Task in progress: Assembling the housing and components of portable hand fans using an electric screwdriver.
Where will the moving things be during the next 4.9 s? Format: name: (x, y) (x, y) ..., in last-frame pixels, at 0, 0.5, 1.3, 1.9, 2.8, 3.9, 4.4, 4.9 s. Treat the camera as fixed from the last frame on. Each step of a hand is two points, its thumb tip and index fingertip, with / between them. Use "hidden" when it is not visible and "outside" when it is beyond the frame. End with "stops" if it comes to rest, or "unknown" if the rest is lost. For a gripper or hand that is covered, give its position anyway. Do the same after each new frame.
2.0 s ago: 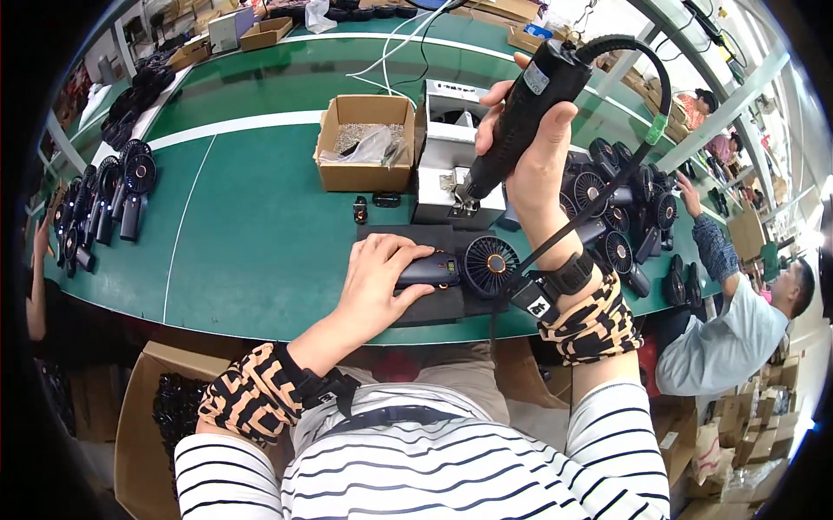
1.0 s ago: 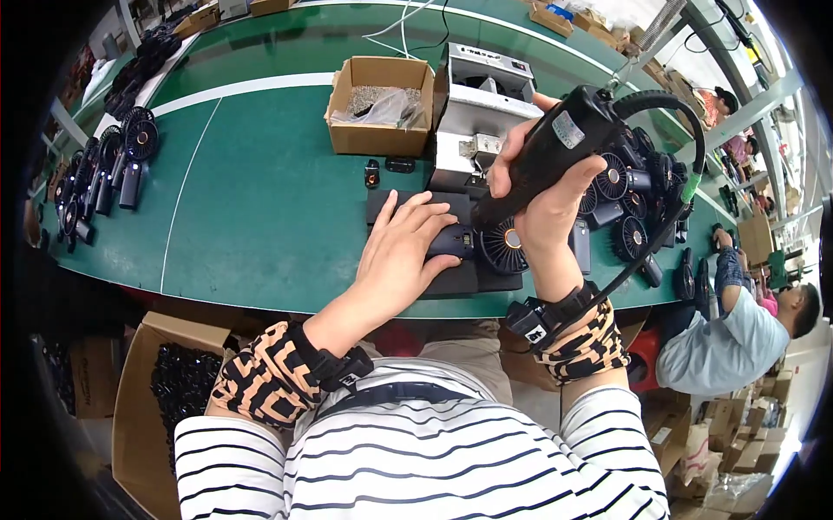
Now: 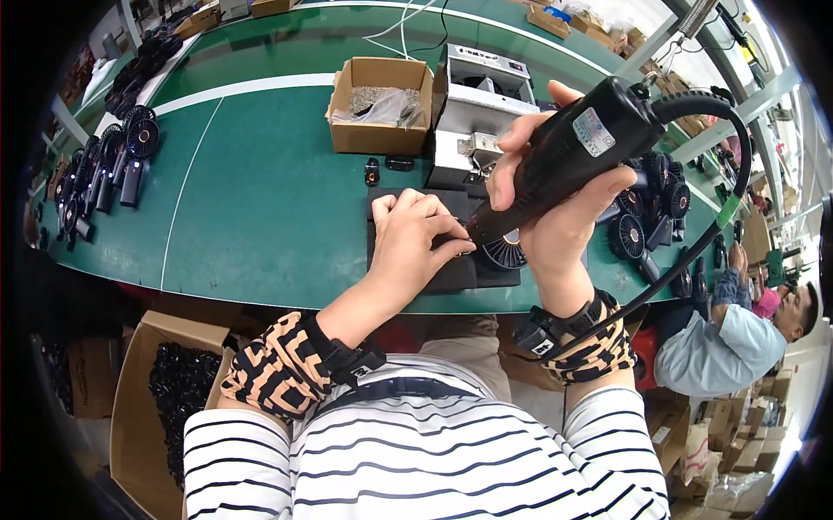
black electric screwdriver: (572, 146) (581, 150) (555, 181) (550, 90) (546, 92) (559, 208) (619, 194) (587, 194)
navy portable hand fan: (472, 239) (473, 241) (470, 230) (473, 232) (474, 234) (464, 234) (471, 234) (270, 171)
left hand: (468, 250)/(450, 239) (454, 254)/(453, 211) (450, 261)/(450, 221) (452, 255)/(454, 215) (450, 256)/(455, 216) (452, 257)/(461, 213) (448, 251)/(463, 208) (309, 193)/(297, 175)

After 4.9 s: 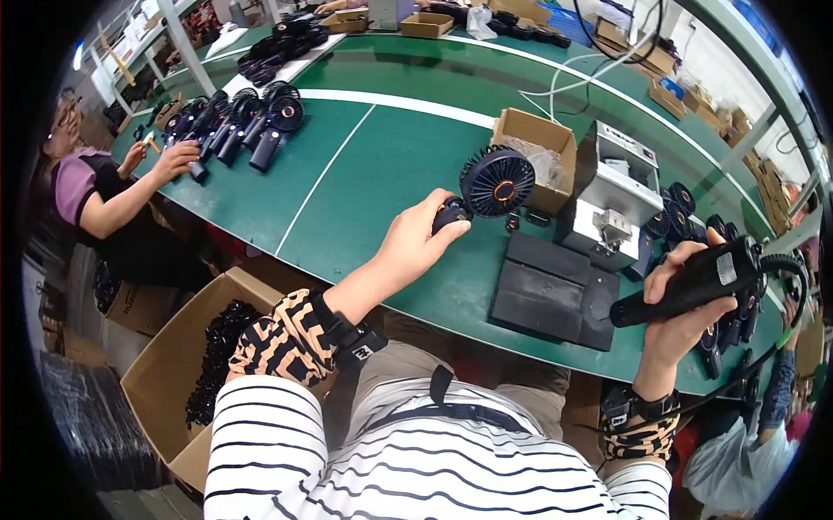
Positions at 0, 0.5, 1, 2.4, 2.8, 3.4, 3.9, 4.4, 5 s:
black electric screwdriver: (690, 283) (690, 295) (738, 295) (689, 187) (683, 194) (675, 236) (669, 265) (680, 191) (680, 273)
navy portable hand fan: (474, 199) (296, 129) (294, 140) stops
navy portable hand fan: hidden hidden (673, 299) (596, 297) stops
left hand: (461, 222)/(451, 201) (294, 147)/(281, 132) (582, 313)/(598, 300) (559, 310)/(572, 272) stops
right hand: (738, 307)/(708, 225) (730, 312)/(708, 244) (771, 308)/(756, 249) (732, 200)/(689, 130) (726, 204)/(683, 141) (718, 262)/(670, 180) (700, 297)/(655, 216) (721, 203)/(685, 141) (719, 314)/(683, 212)

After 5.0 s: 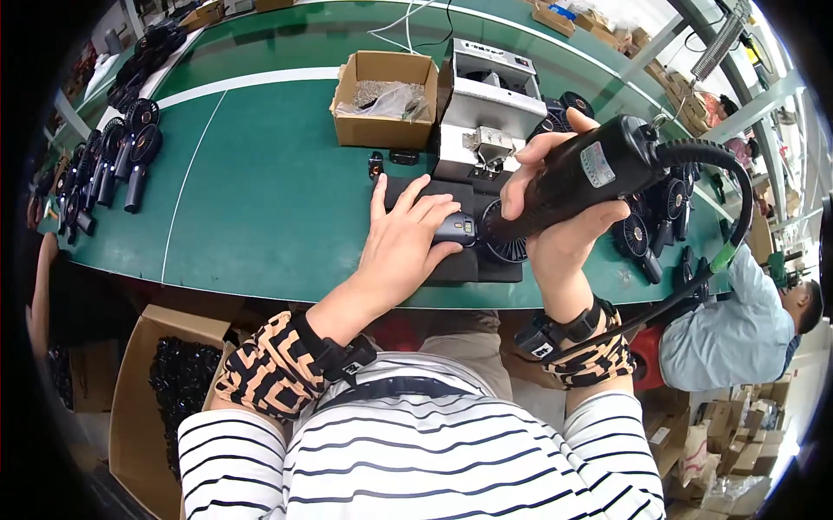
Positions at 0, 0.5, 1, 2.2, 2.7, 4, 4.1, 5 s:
black electric screwdriver: (573, 177) (569, 190) (576, 188) (635, 191) (662, 214) (550, 79) (552, 81) (556, 166)
navy portable hand fan: (478, 230) (477, 228) (476, 234) (143, 162) stops
navy portable hand fan: (545, 147) (545, 147) (545, 147) (545, 147) (538, 145) (476, 230) stops
left hand: (453, 245)/(453, 207) (453, 250)/(458, 207) (454, 247)/(466, 201) (165, 151)/(153, 125) (537, 207)/(543, 183) (450, 251)/(452, 207) stops
right hand: (640, 219)/(563, 106) (633, 232)/(550, 126) (655, 231)/(567, 122) (687, 213)/(638, 139) (699, 228)/(665, 168) (607, 77)/(546, 26) (608, 77)/(546, 27) (616, 197)/(533, 110)

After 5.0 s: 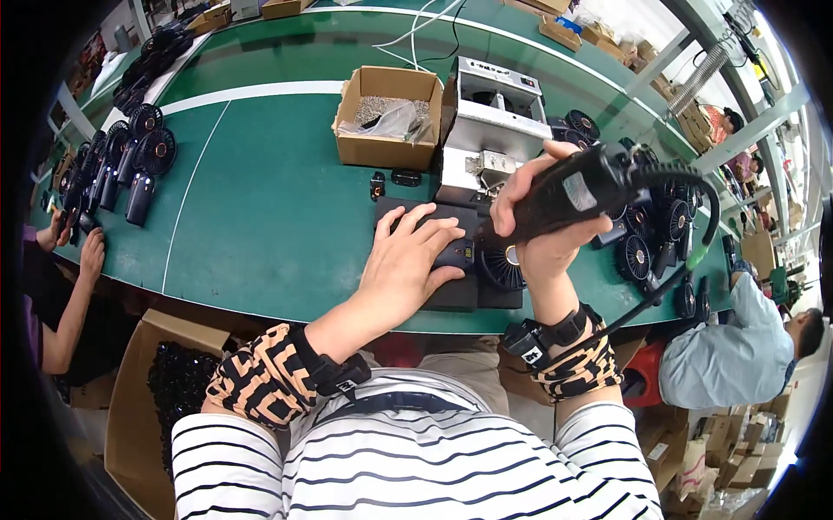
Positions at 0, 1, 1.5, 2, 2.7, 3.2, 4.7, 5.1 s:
black electric screwdriver: (560, 196) (578, 193) (589, 191) (575, 193) (574, 176) (558, 189) (571, 216) (572, 286)
left hand: (455, 274)/(458, 234) (468, 267)/(459, 255) (465, 265)/(457, 255) (466, 270)/(459, 260) (454, 270)/(453, 232) (457, 274)/(454, 236) (455, 269)/(457, 232) (455, 275)/(463, 228)

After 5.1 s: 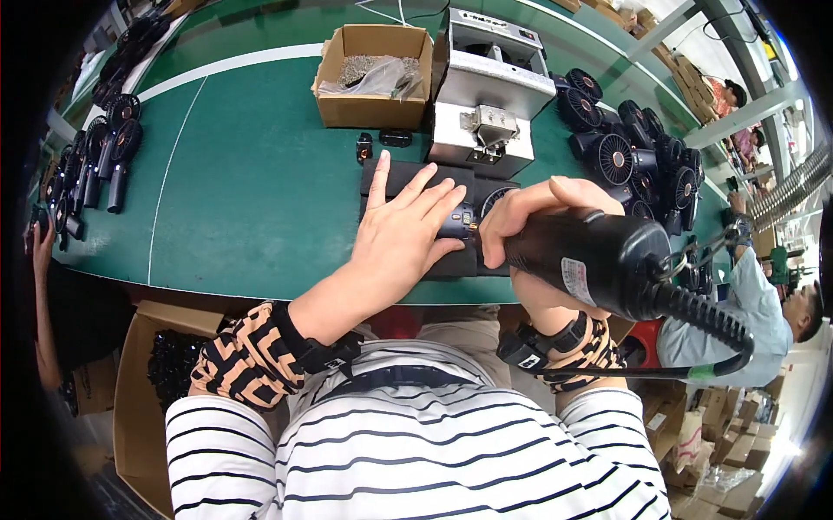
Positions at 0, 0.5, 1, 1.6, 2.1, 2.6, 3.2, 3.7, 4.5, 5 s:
black electric screwdriver: (586, 260) (649, 208) (614, 206) (602, 197) (628, 178) (704, 191) (703, 225) (697, 199) (568, 60) (582, 61)
navy portable hand fan: (475, 221) (411, 175) (186, 123) (138, 152) (121, 139) (121, 151) stops
navy portable hand fan: hidden hidden hidden hidden hidden (647, 161) (630, 161) (457, 250) (476, 239) (484, 225)
left hand: (452, 243)/(459, 192) (403, 209)/(388, 171) (194, 140)/(185, 137) (143, 169)/(125, 165) (128, 130)/(112, 114) (586, 258)/(609, 225) (599, 167)/(573, 126) (502, 164)/(509, 154) (440, 260)/(443, 210) (454, 238)/(457, 194)
right hand: (641, 285)/(548, 131) (739, 255)/(658, 112) (688, 226)/(629, 133) (673, 212)/(622, 133) (689, 202)/(634, 122) (744, 204)/(711, 142) (738, 241)/(709, 177) (746, 209)/(700, 140) (636, 60)/outside (657, 78)/outside

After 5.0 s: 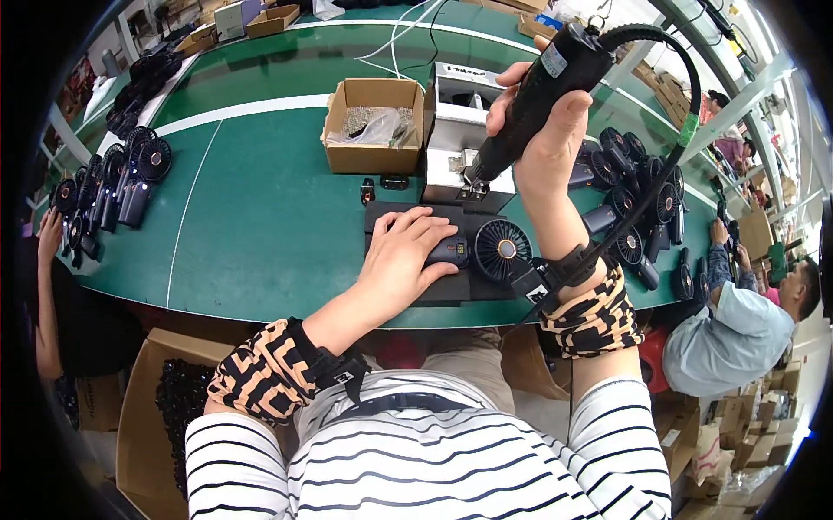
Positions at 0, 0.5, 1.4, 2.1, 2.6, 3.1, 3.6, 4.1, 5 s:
black electric screwdriver: (539, 101) (539, 135) (536, 174) (541, 141) (533, 109) (557, 180) (555, 210) (556, 192) (568, 213)
navy portable hand fan: (471, 251) (467, 251) (466, 250) (466, 249) (470, 251) (468, 252) (468, 249) (466, 253) (169, 171)
left hand: (450, 268)/(450, 228) (450, 269)/(450, 229) (449, 270)/(451, 231) (450, 267)/(449, 228) (451, 270)/(450, 231) (451, 268)/(451, 230) (451, 268)/(453, 229) (444, 263)/(460, 218) (185, 182)/(174, 176)
right hand: (596, 105)/(537, 40) (603, 145)/(532, 69) (594, 190)/(518, 118) (600, 157)/(535, 76) (583, 112)/(536, 49) (619, 215)/(548, 107) (611, 247)/(537, 146) (626, 223)/(533, 125) (634, 220)/(583, 149)

